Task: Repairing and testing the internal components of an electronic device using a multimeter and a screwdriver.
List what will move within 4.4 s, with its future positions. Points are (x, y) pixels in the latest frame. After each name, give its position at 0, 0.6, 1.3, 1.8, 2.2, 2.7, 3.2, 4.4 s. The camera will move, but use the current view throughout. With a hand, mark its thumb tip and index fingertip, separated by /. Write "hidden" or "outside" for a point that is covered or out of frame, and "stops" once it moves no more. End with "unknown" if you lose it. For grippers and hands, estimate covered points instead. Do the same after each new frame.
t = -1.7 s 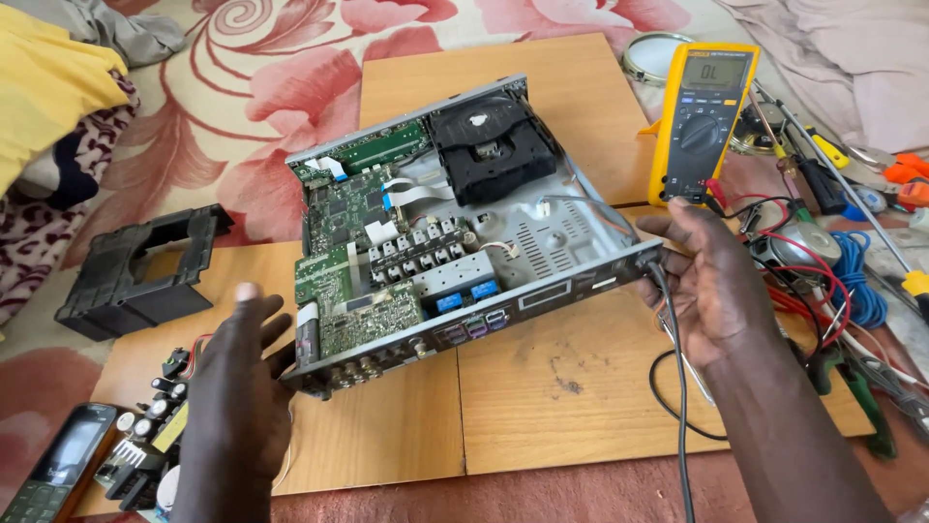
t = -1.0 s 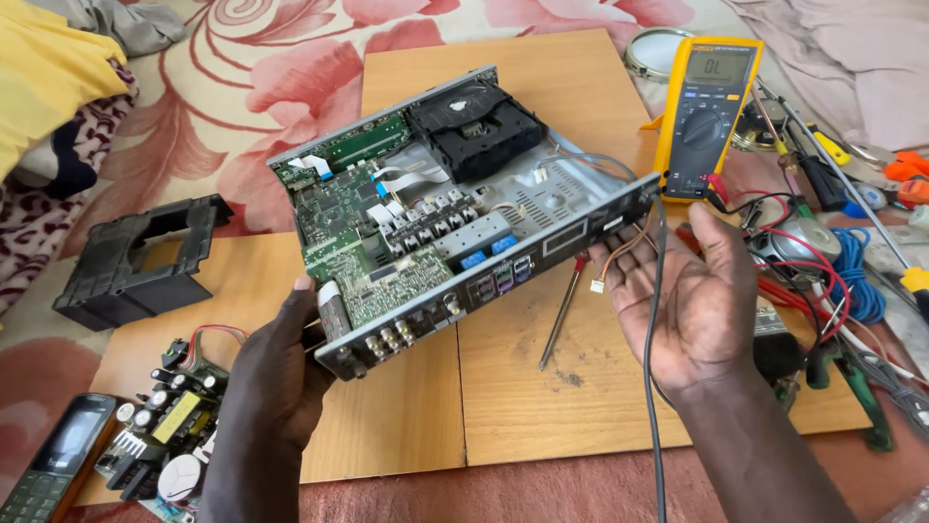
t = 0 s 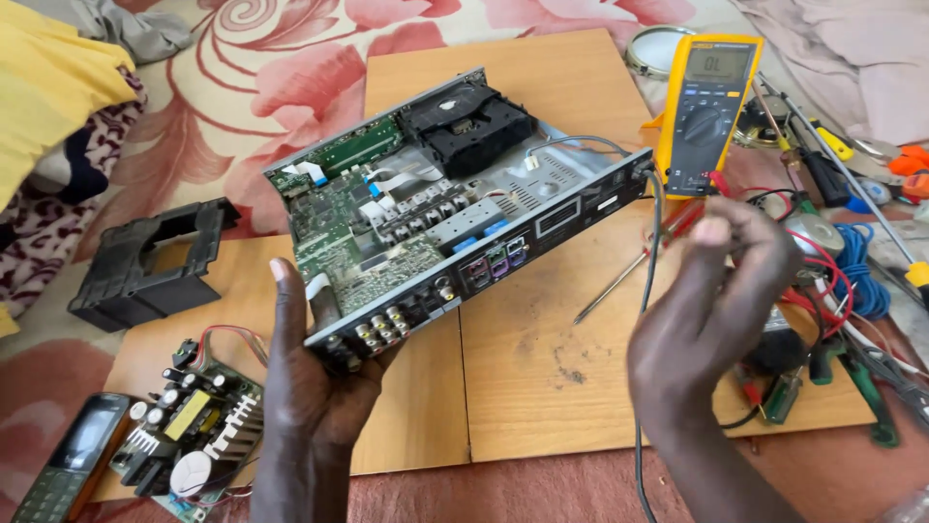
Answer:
open DVD player chassis: (438, 214) (478, 217) (420, 250) (448, 252) (456, 259) (458, 265) (472, 265) (481, 265)
left hand: (275, 264)/(337, 244) (345, 308)/(473, 269) (196, 341)/(288, 278) (246, 353)/(288, 308) (305, 385)/(288, 354) (307, 425)/(270, 410) (284, 402)/(305, 420) (224, 382)/(218, 350)
right hand: (723, 228)/(720, 207) (530, 306)/(547, 287) (592, 256)/(566, 248) (623, 230)/(607, 229) (619, 236)/(626, 235) (610, 245)/(610, 240) (620, 242)/(613, 254) (633, 250)/(642, 244)

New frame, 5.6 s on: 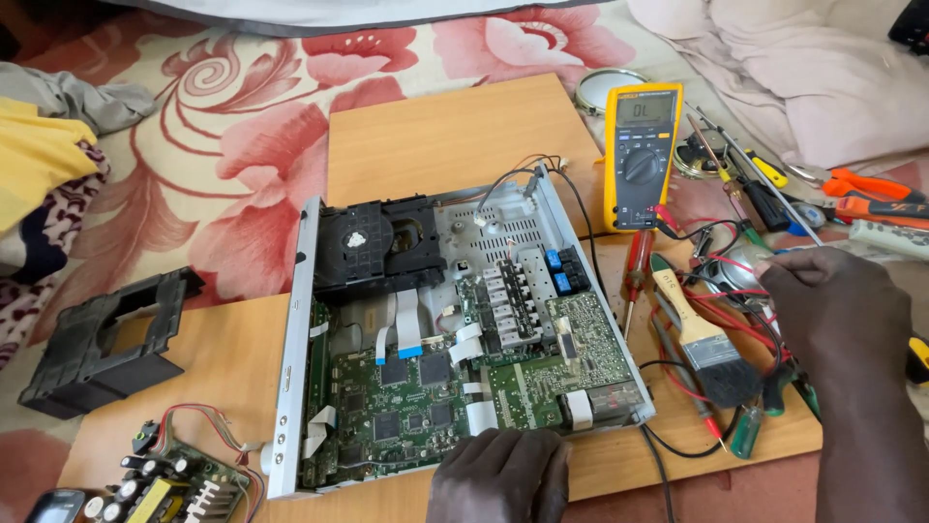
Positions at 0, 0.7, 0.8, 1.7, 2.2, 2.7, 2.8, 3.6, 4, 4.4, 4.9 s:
multimeter probe with black lead: hidden (711, 256) (724, 178) (295, 426) (266, 471) (255, 417) (267, 413) (437, 465) (371, 470) (305, 443) (284, 458)
multimeter probe with red lead: (690, 389) (690, 389) (690, 389) (690, 389) (695, 417) (617, 285) (510, 319) (397, 384) (380, 351) (250, 506) (206, 499)
paintbrush with wooden handle: (698, 331) (698, 331) (698, 331) (698, 331) (698, 331) (698, 331) (698, 331) (698, 331) (698, 331) (659, 310) (674, 280)
left hand: (568, 445)/(560, 448) (587, 438)/(582, 425) (585, 431)/(563, 390) (301, 417)/(266, 387) (261, 473)/(243, 391) (267, 387)/(248, 348) (288, 391)/(284, 356) (458, 415)/(422, 349) (366, 397)/(355, 372) (264, 473)/(300, 409) (198, 473)/(248, 390)
right hand: (759, 266)/(769, 277) (861, 225)/(849, 199) (895, 266)/(882, 218) (682, 365)/(688, 381) (659, 374)/(676, 385) (677, 243)/(655, 254) (575, 292)/(561, 280) (497, 338)/(467, 354) (641, 430)/(619, 374) (663, 289)/(674, 291) (668, 291)/(687, 286)

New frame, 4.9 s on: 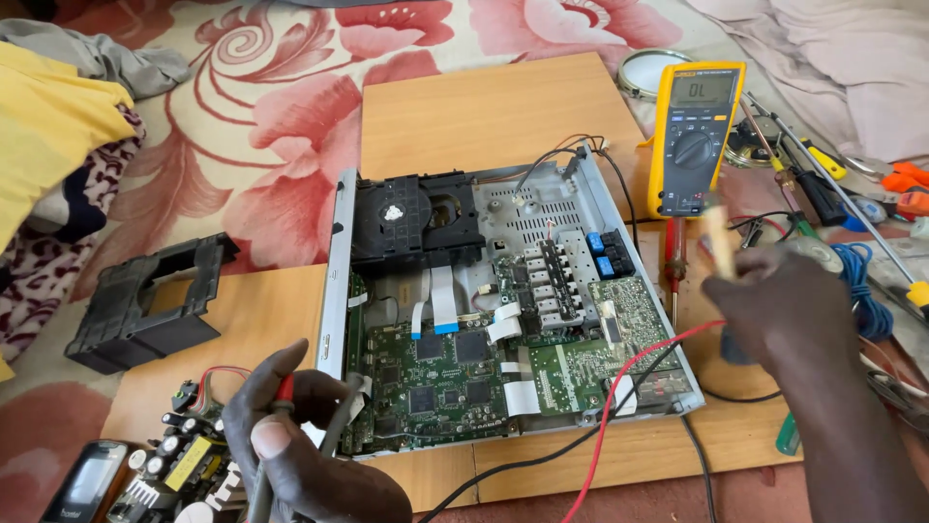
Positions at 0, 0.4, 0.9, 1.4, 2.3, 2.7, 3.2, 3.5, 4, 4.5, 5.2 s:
multimeter probe with black lead: (338, 418) (353, 414) (347, 409) (340, 378) stops
multimeter probe with red lead: (270, 450) (281, 441) (280, 445) (283, 423) (289, 419) stops
paintbrush with wooden handle: (724, 269) (663, 245) (520, 292) (487, 309) (454, 330) (490, 315) (486, 313) (496, 310) (488, 302) (492, 300) (449, 344)
left hand: (263, 425)/(299, 351) (276, 411)/(316, 339) (285, 383)/(320, 323) (302, 356)/(316, 319) (306, 356)/(317, 322) (310, 353)/(325, 321) stops
right hand: (715, 281)/(734, 278) (620, 250)/(603, 245) (487, 309)/(486, 289) (469, 328)/(456, 312) (437, 346)/(426, 336) (468, 336)/(475, 347) (476, 334)/(484, 335) (480, 324)/(483, 334) (475, 316)/(477, 306) (473, 312)/(479, 307) (426, 367)/(415, 347)

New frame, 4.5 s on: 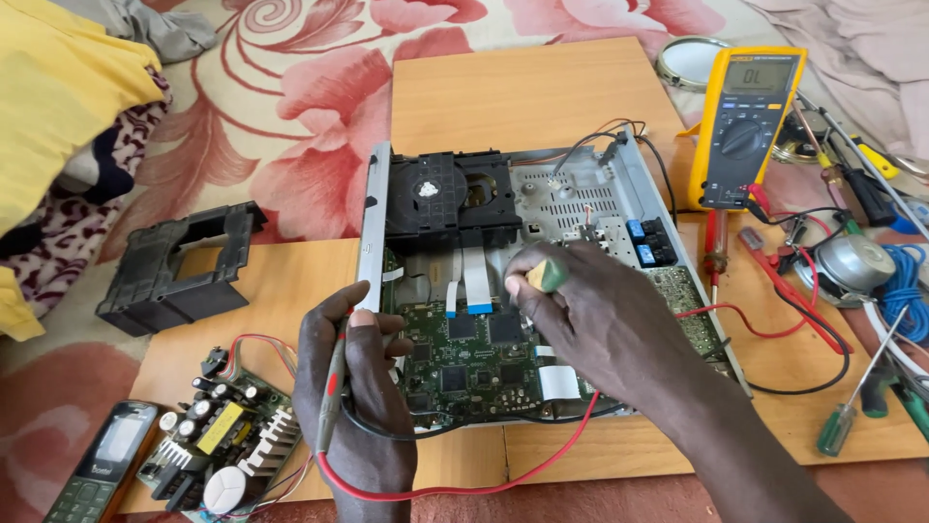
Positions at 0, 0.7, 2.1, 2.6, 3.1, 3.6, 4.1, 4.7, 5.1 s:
multimeter probe with black lead: (382, 349) (379, 349) (376, 349) (389, 348) (393, 394) (466, 387) (493, 375) (377, 339) (375, 350)
multimeter probe with red lead: (332, 384) (327, 384) (325, 390) (342, 391) (367, 410) (441, 388) (540, 296) (662, 261) (661, 263)
paintbrush with wooden handle: (537, 279) (495, 321) (530, 286) (553, 254) (791, 252) (816, 330) stops
left hand: (353, 318)/(367, 293) (349, 317)/(363, 292) (345, 318)/(356, 293) (360, 317)/(375, 293) (398, 315)/(423, 298) (512, 320)/(499, 337) (556, 355)/(520, 320) (396, 308)/(377, 298) (386, 310)/(378, 305)
right hand: (512, 293)/(516, 289) (465, 345)/(451, 325) (516, 302)/(504, 284) (551, 274)/(540, 239) (764, 201)/(795, 208) (736, 237)/(743, 227) (578, 320)/(570, 286) (684, 262)/(676, 225) (678, 263)/(666, 240)

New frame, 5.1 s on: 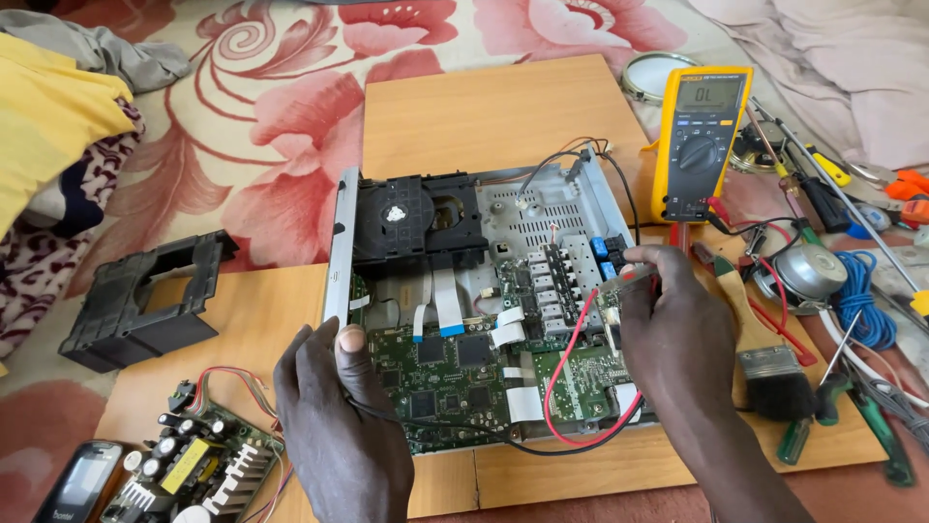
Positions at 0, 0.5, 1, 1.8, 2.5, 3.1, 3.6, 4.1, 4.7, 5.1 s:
open DVD player chassis: (493, 302) (496, 324) (497, 326) (504, 332) stops
multimeter probe with black lead: (341, 378) (324, 410) (432, 372) (412, 357) (418, 313) (598, 324) (616, 295) (614, 294) (594, 298) (553, 317)
multimeter probe with red lead: (627, 278) (642, 302) (625, 273) (623, 282) (612, 281) (610, 324) (628, 305) (628, 305) (623, 302) (601, 328)
left hand: (348, 338)/(346, 331) (319, 363)/(330, 339) (361, 369)/(422, 340) (423, 359)/(430, 340) (431, 324)/(438, 312) (496, 327)/(497, 302) (506, 323)/(507, 309) (506, 327)/(520, 317) (497, 317)/(504, 299) (583, 350)/(559, 266)
right hand: (642, 278)/(631, 254) (655, 300)/(637, 279) (632, 277)/(625, 261) (642, 282)/(632, 265) (637, 278)/(628, 258) (572, 298)/(578, 282) (589, 267)/(599, 270) (586, 268)/(598, 270) (582, 271)/(591, 265) (588, 312)/(556, 259)

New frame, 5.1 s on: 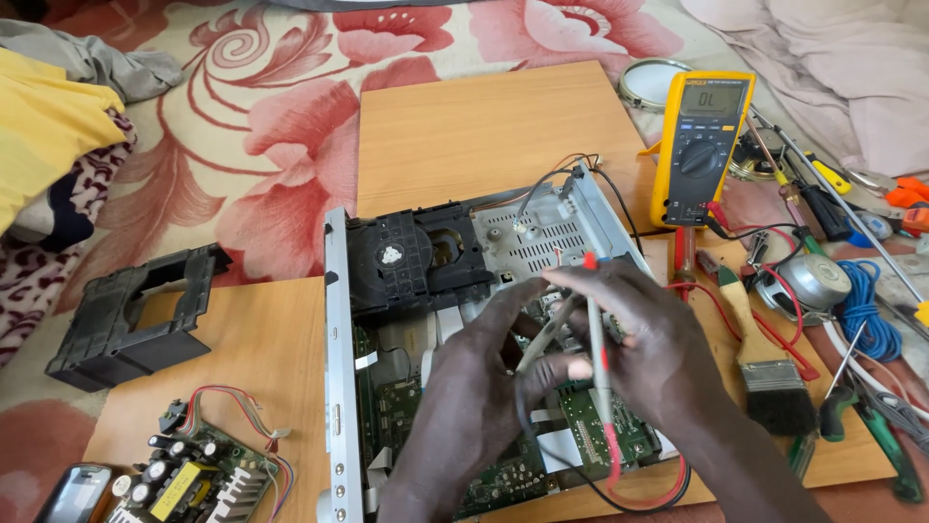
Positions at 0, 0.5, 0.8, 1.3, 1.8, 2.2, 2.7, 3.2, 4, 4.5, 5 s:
open DVD player chassis: (496, 346) (496, 346) (496, 346) (493, 352) (494, 360) (499, 386) (504, 395) stops
multimeter probe with black lead: (549, 331) (462, 305) (405, 309) (335, 319) (323, 323) (321, 367) (439, 368) (427, 362) (440, 392) (451, 367) (452, 360)
multimeter probe with red lead: (598, 341) (638, 295) (625, 288) (628, 295) (629, 311) (634, 323) (581, 346) (605, 408) (700, 374) (592, 322) (581, 323)
left hand: (580, 368)/(554, 279) (486, 297)/(495, 294) (412, 291)/(418, 268) (338, 332)/(328, 305) (332, 322)/(328, 304) (335, 354)/(323, 337) (469, 343)/(463, 316) (458, 331)/(478, 338) (476, 344)/(480, 351) (494, 352)/(499, 351) (494, 349)/(494, 346)
right hand: (584, 324)/(551, 271) (600, 276)/(587, 232) (641, 282)/(635, 232) (659, 302)/(633, 256) (650, 314)/(650, 279) (665, 329)/(657, 286) (558, 337)/(550, 299) (537, 371)/(510, 389) (610, 420)/(600, 447) (549, 324)/(540, 322) (554, 336)/(543, 337)

